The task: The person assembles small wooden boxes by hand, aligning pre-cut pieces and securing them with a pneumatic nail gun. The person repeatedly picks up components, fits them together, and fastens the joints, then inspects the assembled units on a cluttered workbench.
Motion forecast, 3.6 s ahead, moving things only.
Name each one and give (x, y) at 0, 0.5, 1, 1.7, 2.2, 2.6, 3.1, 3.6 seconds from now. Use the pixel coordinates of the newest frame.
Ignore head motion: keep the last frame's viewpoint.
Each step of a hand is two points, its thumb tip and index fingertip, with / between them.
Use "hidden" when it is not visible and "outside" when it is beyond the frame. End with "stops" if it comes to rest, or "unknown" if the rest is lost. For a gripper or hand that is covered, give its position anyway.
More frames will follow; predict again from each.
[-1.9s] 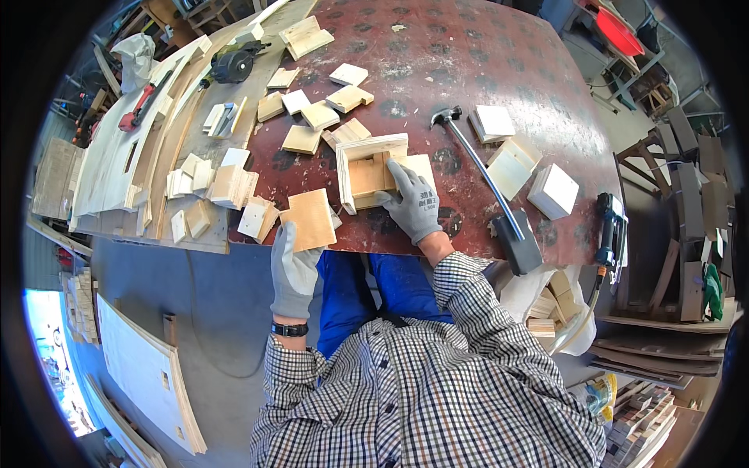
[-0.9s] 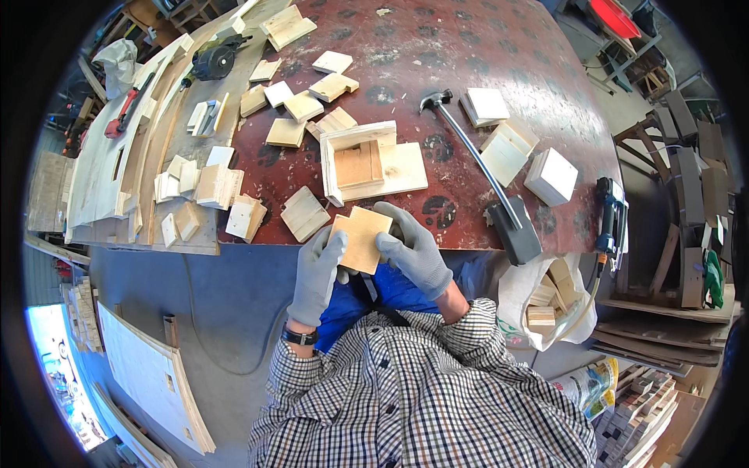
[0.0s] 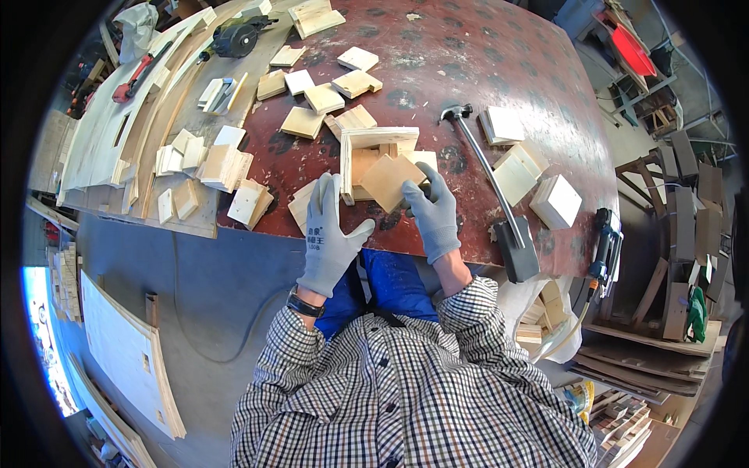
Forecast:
notched plywood square: (391, 183) (379, 167) (376, 165) (378, 167) (386, 165) (387, 167) (371, 167) (375, 163)
left hand: (366, 223)/(335, 175) (373, 205)/(343, 161) (363, 191)/(351, 155) (360, 190)/(346, 152) (361, 188)/(345, 152) (364, 187)/(346, 153) (363, 191)/(341, 151) (367, 188)/(343, 157)
right hand: (406, 183)/(416, 168) (393, 162)/(409, 138) (377, 191)/(405, 141) (383, 196)/(404, 143) (388, 195)/(406, 144) (389, 181)/(402, 163) (388, 196)/(389, 158) (380, 189)/(405, 151)

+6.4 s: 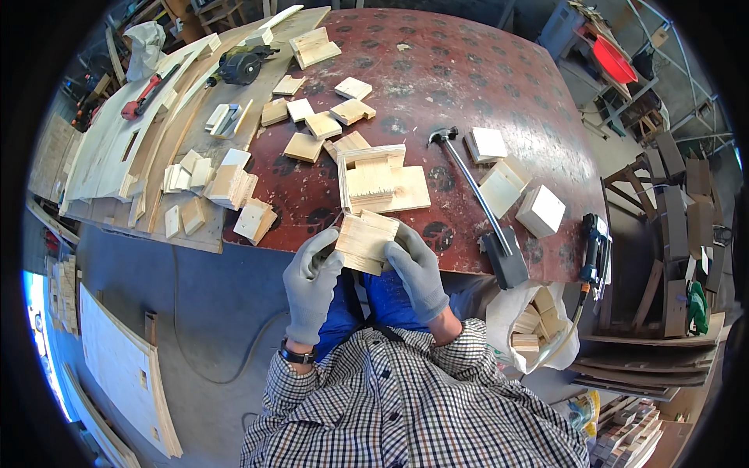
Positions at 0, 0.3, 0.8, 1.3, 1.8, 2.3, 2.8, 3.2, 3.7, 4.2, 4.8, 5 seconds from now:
notched plywood square: (366, 241) (369, 246) (377, 228) (370, 186) (371, 185) (391, 169) (372, 176) (393, 158) (373, 181) (371, 180) (364, 186) (364, 183)
left hand: (338, 255)/(331, 232) (339, 250)/(337, 228) (354, 241)/(346, 221) (356, 212)/(346, 179) (355, 211)/(345, 179) (361, 208)/(346, 172) (364, 218)/(336, 171) (360, 218)/(332, 173) (366, 216)/(343, 170) (364, 206)/(351, 172) (360, 211)/(338, 174) (361, 209)/(334, 174)
right hand: (390, 245)/(386, 223) (393, 248)/(408, 210) (386, 251)/(416, 208) (382, 214)/(384, 172) (384, 211)/(383, 169) (405, 176)/(402, 178) (398, 165)/(382, 190) (407, 164)/(399, 171) (386, 202)/(384, 173) (378, 200)/(405, 162) (374, 210)/(380, 174) (379, 208)/(367, 185)

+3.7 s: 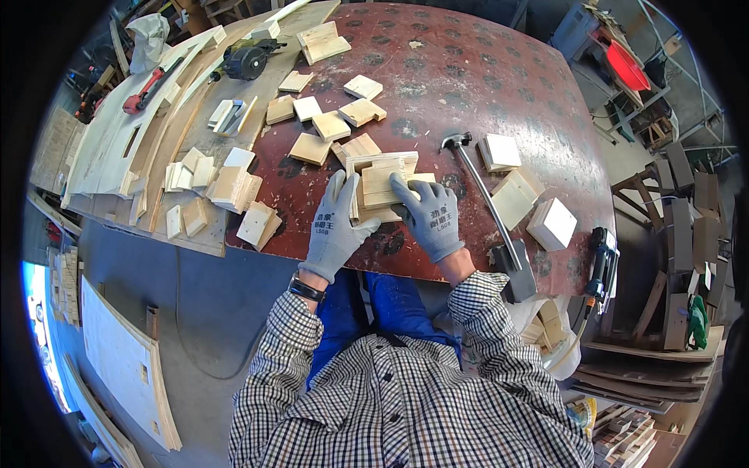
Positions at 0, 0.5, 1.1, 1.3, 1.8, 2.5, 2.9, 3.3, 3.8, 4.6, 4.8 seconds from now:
partly assembled wooden box: (383, 185) (383, 184) (382, 186) (380, 186) (376, 189) (382, 186) (381, 186) (382, 187) (381, 192) (388, 204) (386, 198)
notched plywood square: (383, 186) (380, 184) (374, 188) (374, 186) (388, 176) (381, 185) (379, 185) (380, 190) (380, 199) (392, 213) (388, 205)
left hand: (374, 222)/(352, 174) (373, 213)/(360, 177) (368, 216)/(347, 178) (369, 215)/(343, 178) (375, 213)/(346, 179) (374, 208)/(350, 180) (371, 209)/(357, 180) (369, 216)/(355, 184) (374, 220)/(341, 196) (390, 233)/(353, 201) (388, 225)/(351, 196)
right hand: (396, 209)/(394, 179) (387, 206)/(417, 167) (383, 216)/(390, 181) (387, 214)/(376, 192) (417, 172)/(415, 168) (391, 215)/(406, 174) (388, 211)/(404, 172) (389, 214)/(406, 176) (389, 219)/(407, 186) (398, 229)/(414, 198) (396, 224)/(412, 192)

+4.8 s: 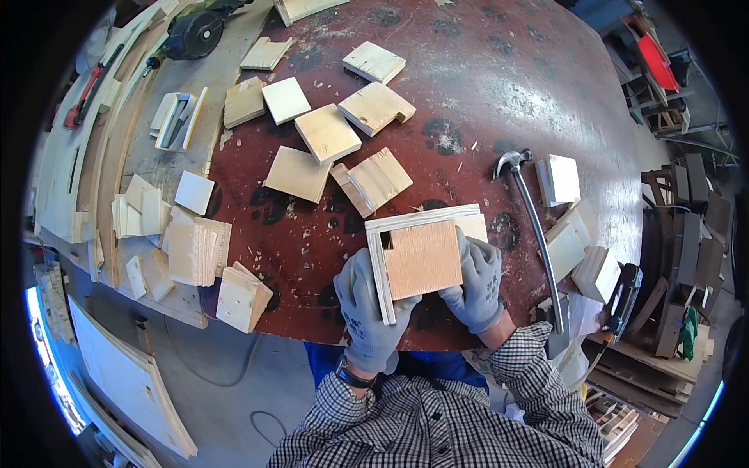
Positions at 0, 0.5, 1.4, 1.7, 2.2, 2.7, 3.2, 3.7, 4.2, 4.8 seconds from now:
partly assembled wooden box: (421, 254) (396, 220) (395, 220) (397, 219) (403, 219) (410, 228) (413, 227) (412, 227) (419, 228) (424, 232)
notched plywood square: (423, 260) (385, 207) (381, 203) (384, 204) (389, 203) (397, 212) (400, 211) (399, 210) (413, 215) (424, 225)
left hand: (422, 289)/(371, 253) (392, 258)/(354, 222) (380, 257)/(359, 234) (388, 256)/(351, 225) (392, 256)/(353, 223) (404, 258)/(356, 219) (406, 257)/(360, 218) (408, 259)/(356, 217) (413, 258)/(361, 219) (416, 267)/(367, 226)
right hand: (434, 287)/(452, 235) (401, 264)/(439, 203) (415, 259)/(440, 205) (412, 255)/(435, 208) (412, 255)/(438, 203) (421, 257)/(445, 200) (421, 257)/(446, 199) (418, 256)/(445, 200) (427, 261)/(454, 204) (432, 273)/(460, 211)

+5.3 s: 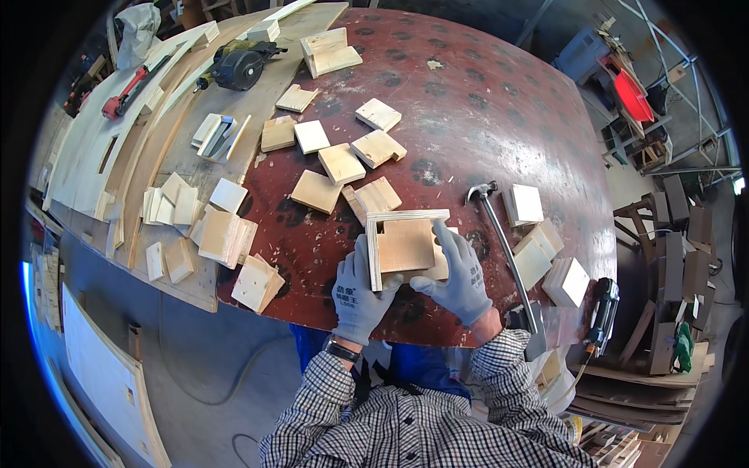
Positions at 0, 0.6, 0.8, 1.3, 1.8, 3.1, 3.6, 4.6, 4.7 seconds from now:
partly assembled wooden box: (406, 245) (405, 245) (404, 243) (402, 240) (397, 236) (389, 230) (393, 234) (393, 280) (392, 286)
notched plywood square: (405, 246) (404, 245) (403, 245) (403, 243) (403, 239) (447, 334) stops
left hand: (403, 276)/(363, 237) (403, 271)/(364, 238) (401, 270)/(362, 237) (400, 264)/(359, 231) (395, 259)/(360, 227) (377, 258)/(344, 228) (384, 265)/(349, 227) (386, 310)/(356, 279) (386, 314)/(357, 286)
right hand: (409, 284)/(439, 222) (414, 272)/(414, 229) (412, 271)/(414, 226) (410, 260)/(415, 219) (406, 253)/(405, 212) (564, 307)/(574, 291) (446, 300)/(461, 268) (419, 307)/(421, 292) (420, 311)/(420, 293)

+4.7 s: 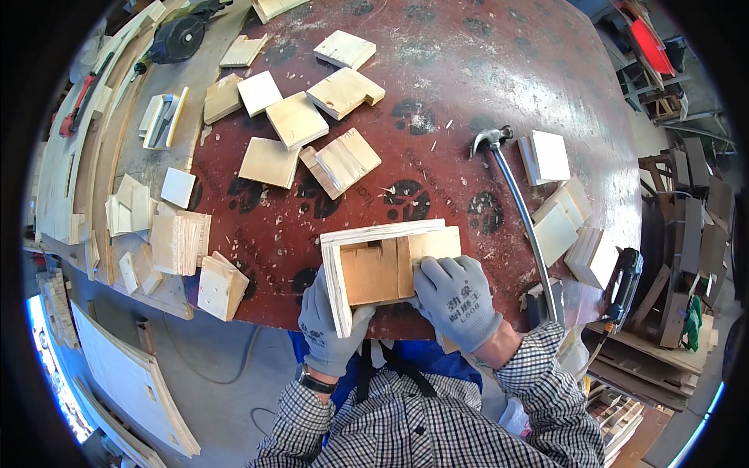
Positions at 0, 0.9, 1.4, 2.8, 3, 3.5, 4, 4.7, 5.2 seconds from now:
partly assembled wooden box: (382, 267) (370, 233) (357, 227) (395, 236) (389, 237) (392, 235) (389, 241) (368, 232) (365, 234)
blue pneumatic nail gun: (625, 287) (625, 287) (627, 279) (493, 309) (481, 296) (482, 292) (480, 294) (432, 318) (425, 303)
left hand: (377, 301)/(338, 271) (362, 266)/(315, 232) (349, 256)/(305, 223) (390, 259)/(337, 221) (390, 261)/(336, 224) (389, 261)/(338, 225) (390, 265)/(338, 226) (377, 258)/(332, 223) (372, 263)/(334, 229)
right hand: (419, 296)/(417, 274) (399, 288)/(414, 262) (627, 285)/(637, 278) (472, 287)/(470, 275) (460, 273)/(456, 256) (453, 272)/(464, 273) (448, 272)/(465, 283) (401, 321)/(413, 304) (392, 322)/(413, 293)

